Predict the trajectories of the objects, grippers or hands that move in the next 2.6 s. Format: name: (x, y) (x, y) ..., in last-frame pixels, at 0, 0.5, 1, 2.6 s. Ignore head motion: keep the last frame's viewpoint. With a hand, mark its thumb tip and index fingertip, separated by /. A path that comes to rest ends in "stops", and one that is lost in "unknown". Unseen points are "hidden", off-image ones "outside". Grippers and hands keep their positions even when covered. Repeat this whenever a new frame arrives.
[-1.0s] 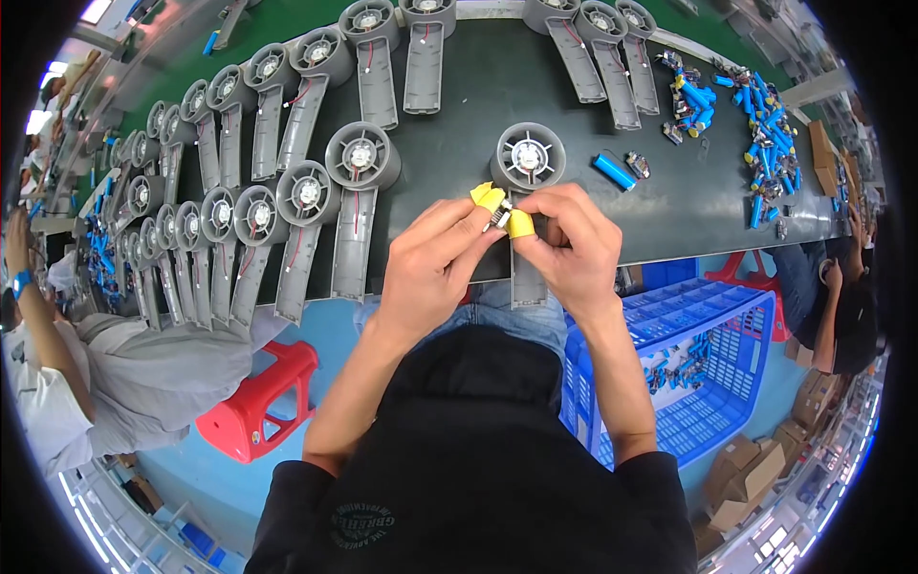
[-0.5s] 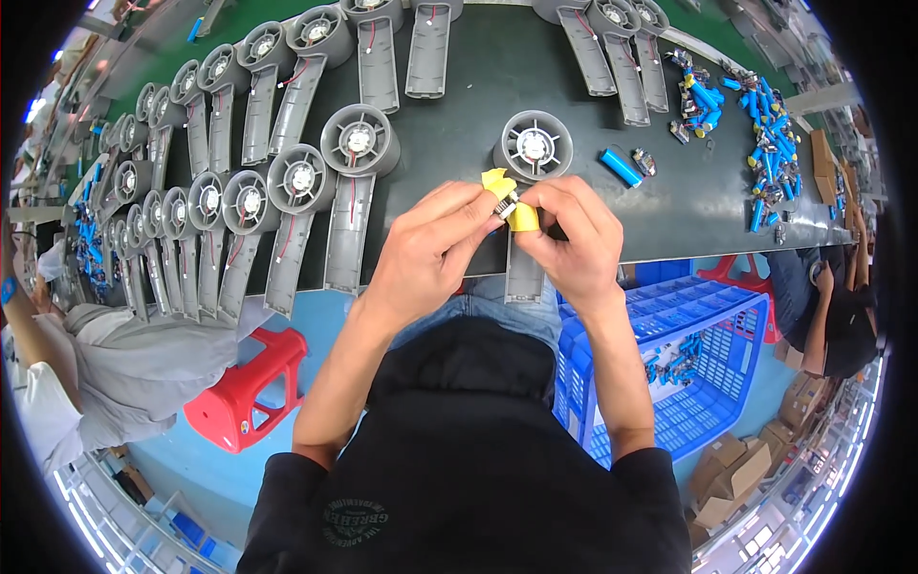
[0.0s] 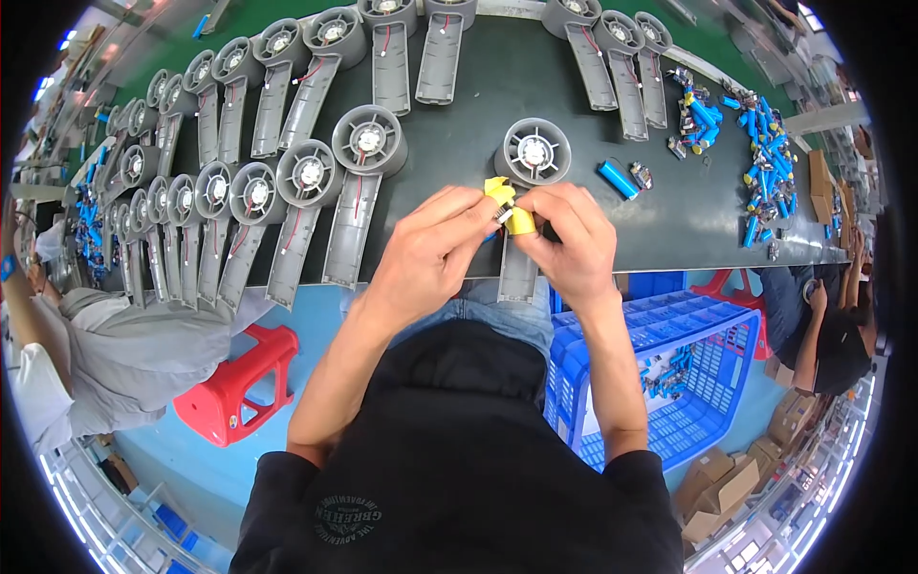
gray fan housing: (531, 187) (518, 170) outside outside
gray fan housing: hidden outside outside (527, 195)
blue battery with circuit board: (503, 214) (468, 200) hidden outside
blue battery with circuit board: (621, 179) (621, 179) (621, 179) (538, 252)
left hand: (489, 229)/(498, 206) (501, 206)/(467, 136) outside (560, 241)/(577, 184)
right hand: (521, 219)/(527, 204) (599, 148)/(570, 135) outside (613, 225)/(602, 201)

